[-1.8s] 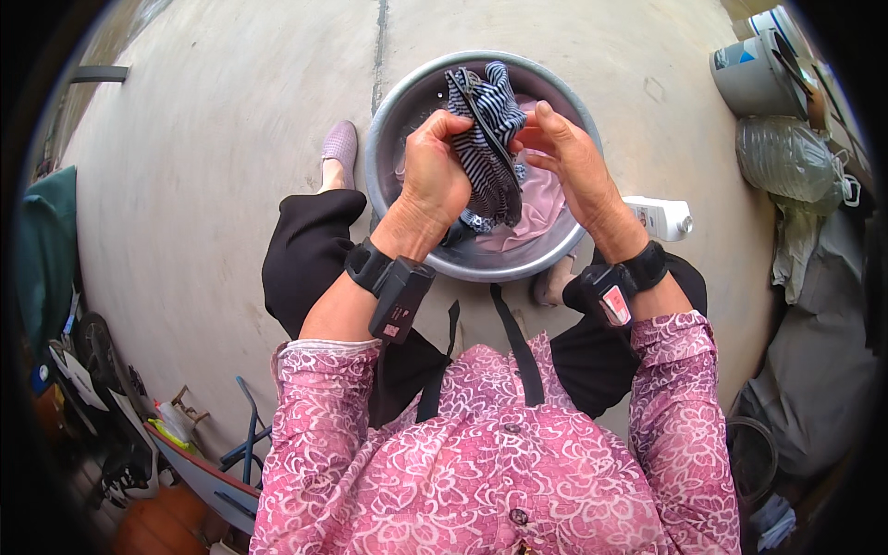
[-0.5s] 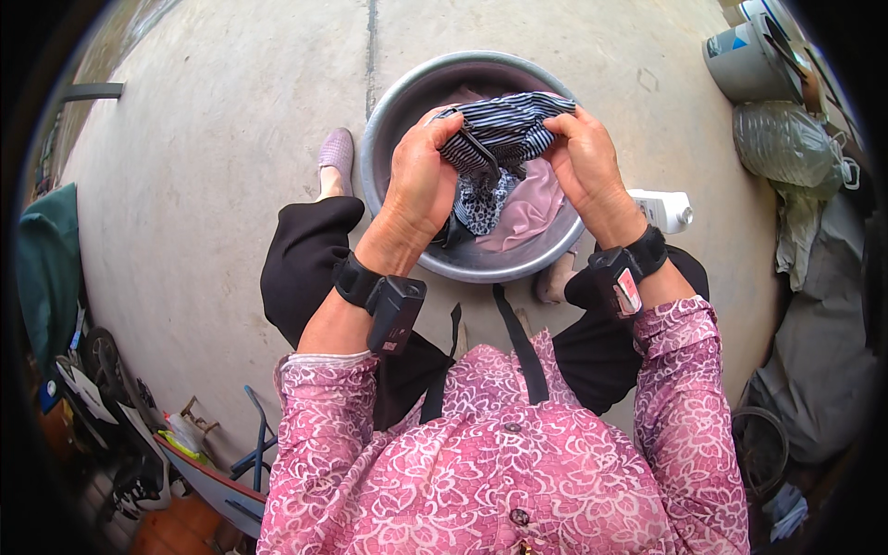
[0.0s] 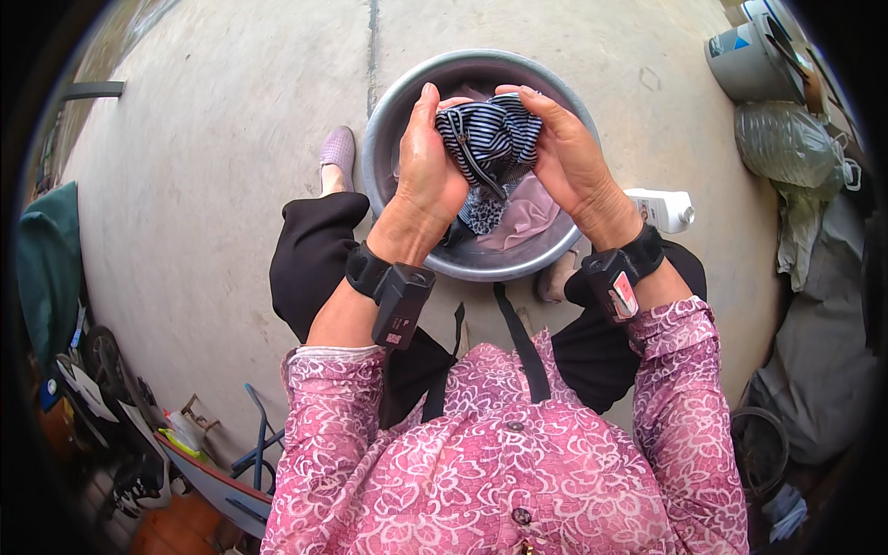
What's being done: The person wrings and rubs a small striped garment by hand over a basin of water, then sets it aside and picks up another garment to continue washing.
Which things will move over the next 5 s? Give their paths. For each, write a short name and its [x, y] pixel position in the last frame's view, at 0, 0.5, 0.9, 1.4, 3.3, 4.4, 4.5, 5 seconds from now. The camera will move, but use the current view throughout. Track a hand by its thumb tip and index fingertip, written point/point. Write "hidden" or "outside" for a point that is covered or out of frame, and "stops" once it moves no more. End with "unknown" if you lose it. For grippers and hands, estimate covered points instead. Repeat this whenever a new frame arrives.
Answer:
blue striped and leopard-print garment: [488, 142] [490, 142] [508, 149] [491, 154] [502, 144] [438, 152] stops
left hand: [429, 93]/[470, 98] [450, 94]/[481, 102] [456, 126]/[504, 145] [472, 116]/[496, 122] [462, 116]/[481, 118] [436, 141]/[449, 131] [430, 144]/[444, 133] [434, 134]/[462, 134]
right hand: [526, 93]/[501, 91] [486, 116]/[490, 96] [510, 101]/[495, 86] [475, 119]/[483, 111] [522, 107]/[514, 105] [435, 164]/[453, 156] [434, 158]/[453, 150] [443, 144]/[462, 139]

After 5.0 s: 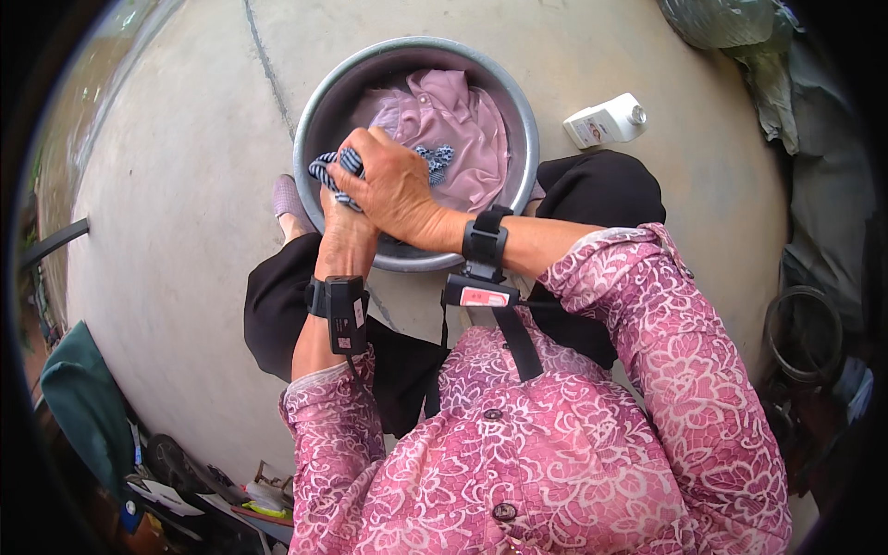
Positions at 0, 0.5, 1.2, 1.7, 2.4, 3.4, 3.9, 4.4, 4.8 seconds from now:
blue striped and leopard-print garment: [341, 172] [404, 120] [389, 143] [398, 140] [392, 153] [361, 151] [382, 160] [381, 162] [394, 171]
left hand: [338, 155]/[361, 142] [384, 158]/[404, 158] [347, 135]/[366, 117] [361, 139]/[398, 135] [362, 131]/[377, 127] [348, 141]/[369, 138] [343, 133]/[365, 130] [343, 134]/[369, 134] [351, 134]/[375, 134]
right hand: [335, 165]/[355, 150] [374, 80]/[361, 56] [418, 96]/[406, 108] [399, 124]/[366, 98] [361, 134]/[384, 122] [346, 173]/[361, 152] [351, 143]/[372, 117] [362, 141]/[381, 143] [368, 134]/[379, 146]

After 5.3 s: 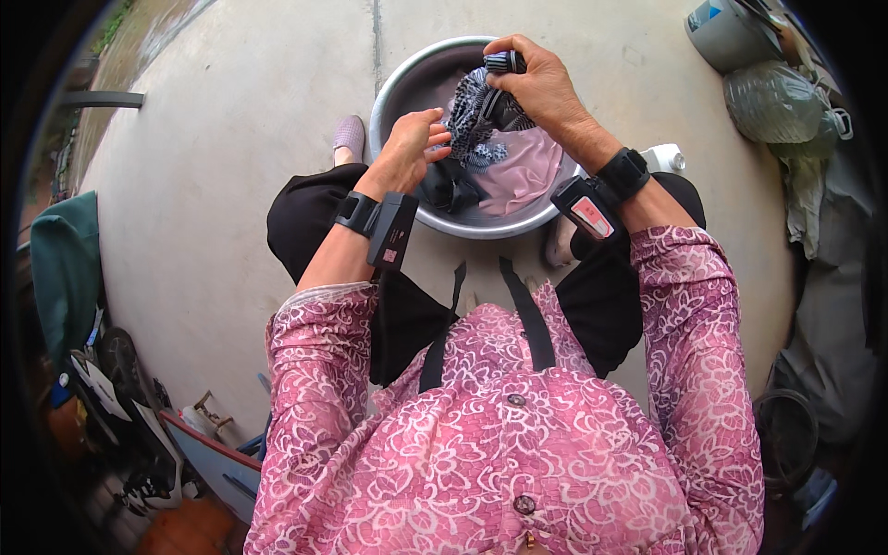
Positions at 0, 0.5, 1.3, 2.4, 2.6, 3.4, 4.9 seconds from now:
blue striped and leopard-print garment: [479, 111] [505, 115] [467, 101] [477, 87] [476, 86] [491, 85] [495, 104]
left hand: [444, 105]/[443, 115] [499, 101]/[501, 70] [445, 87]/[447, 85] [414, 68]/[429, 65] [412, 73]/[429, 66] [457, 69]/[474, 65] [480, 95]/[468, 82]
right hand: [488, 75]/[490, 55] [480, 71]/[468, 34] [512, 89]/[502, 72] [541, 81]/[529, 64] [547, 73]/[537, 53] [505, 57]/[500, 48] [493, 78]/[487, 77]

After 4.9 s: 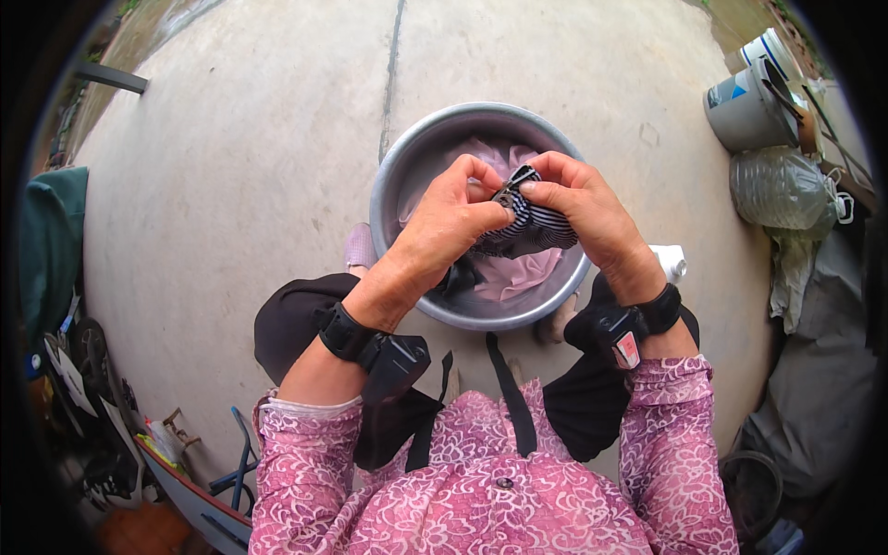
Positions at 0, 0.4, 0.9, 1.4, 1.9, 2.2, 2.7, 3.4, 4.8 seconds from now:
left hand: [512, 210]/[500, 189] [504, 201]/[491, 197] [497, 194]/[488, 193] [483, 217]/[473, 214] [513, 224]/[522, 215] [501, 207]/[500, 200] [511, 204]/[504, 211] [502, 192]/[496, 210] [490, 195]/[505, 194]
right hand: [527, 188]/[519, 181] [526, 189]/[518, 178] [524, 182]/[515, 180] [530, 194]/[520, 178] [545, 163]/[539, 154] [556, 150]/[560, 159] [514, 195]/[513, 206] [515, 203]/[505, 213] [515, 204]/[515, 210]

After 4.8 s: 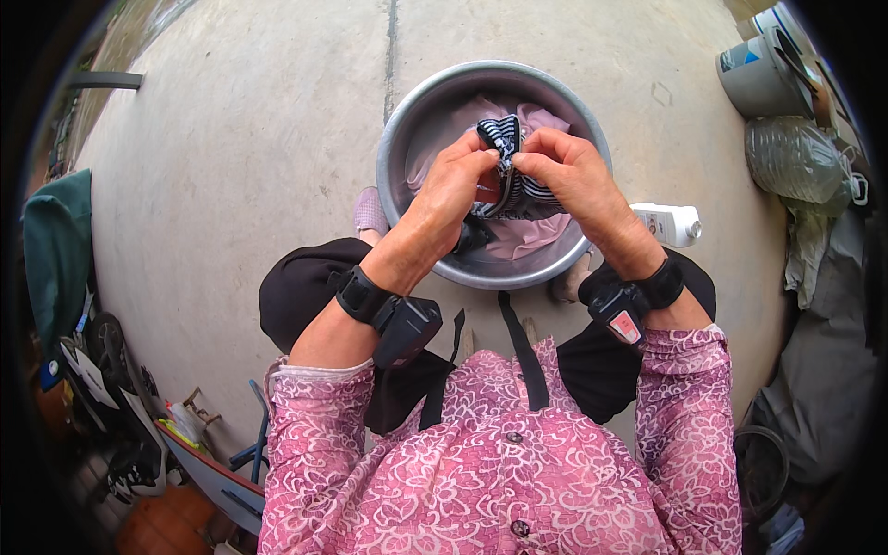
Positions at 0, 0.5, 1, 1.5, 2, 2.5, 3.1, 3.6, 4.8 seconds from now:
blue striped and leopard-print garment: [513, 178] [520, 179] [529, 183] [529, 182] [526, 182] [491, 165] [515, 177] [517, 162] [527, 142]
left hand: [494, 151]/[509, 149] [499, 153]/[506, 159] [509, 153]/[518, 164] [513, 152]/[522, 164] [501, 143]/[513, 162] [458, 112]/[474, 127] [512, 153]/[504, 138] [481, 117]/[486, 104] [401, 140]/[420, 139]
right hand: [520, 159]/[520, 165] [530, 154]/[523, 137] [533, 144]/[530, 145] [536, 145]/[529, 141] [560, 113]/[548, 118] [545, 180]/[538, 143] [550, 153]/[536, 156] [568, 117]/[561, 99] [529, 216]/[516, 208]

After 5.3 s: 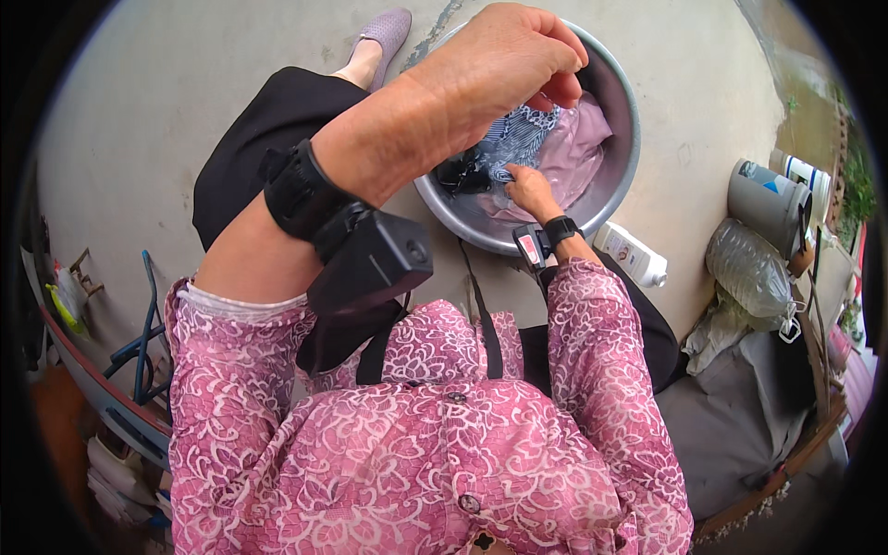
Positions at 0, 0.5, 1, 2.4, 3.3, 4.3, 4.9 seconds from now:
blue striped and leopard-print garment: [516, 139] [612, 106] [533, 132] [526, 140] [555, 125] [524, 148] [604, 104]
left hand: [577, 55]/[583, 64] [561, 23]/[571, 32] [566, 14]/[574, 24] [562, 43]/[574, 50] [563, 21]/[573, 26] [573, 64]/[584, 73] [570, 35]/[580, 39]
right hand: [517, 179]/[514, 169] [735, 170]/[742, 152] [591, 150]/[594, 133] [569, 147]/[571, 133] [613, 160]/[621, 143] [538, 164]/[539, 155] [650, 136]/[650, 103]

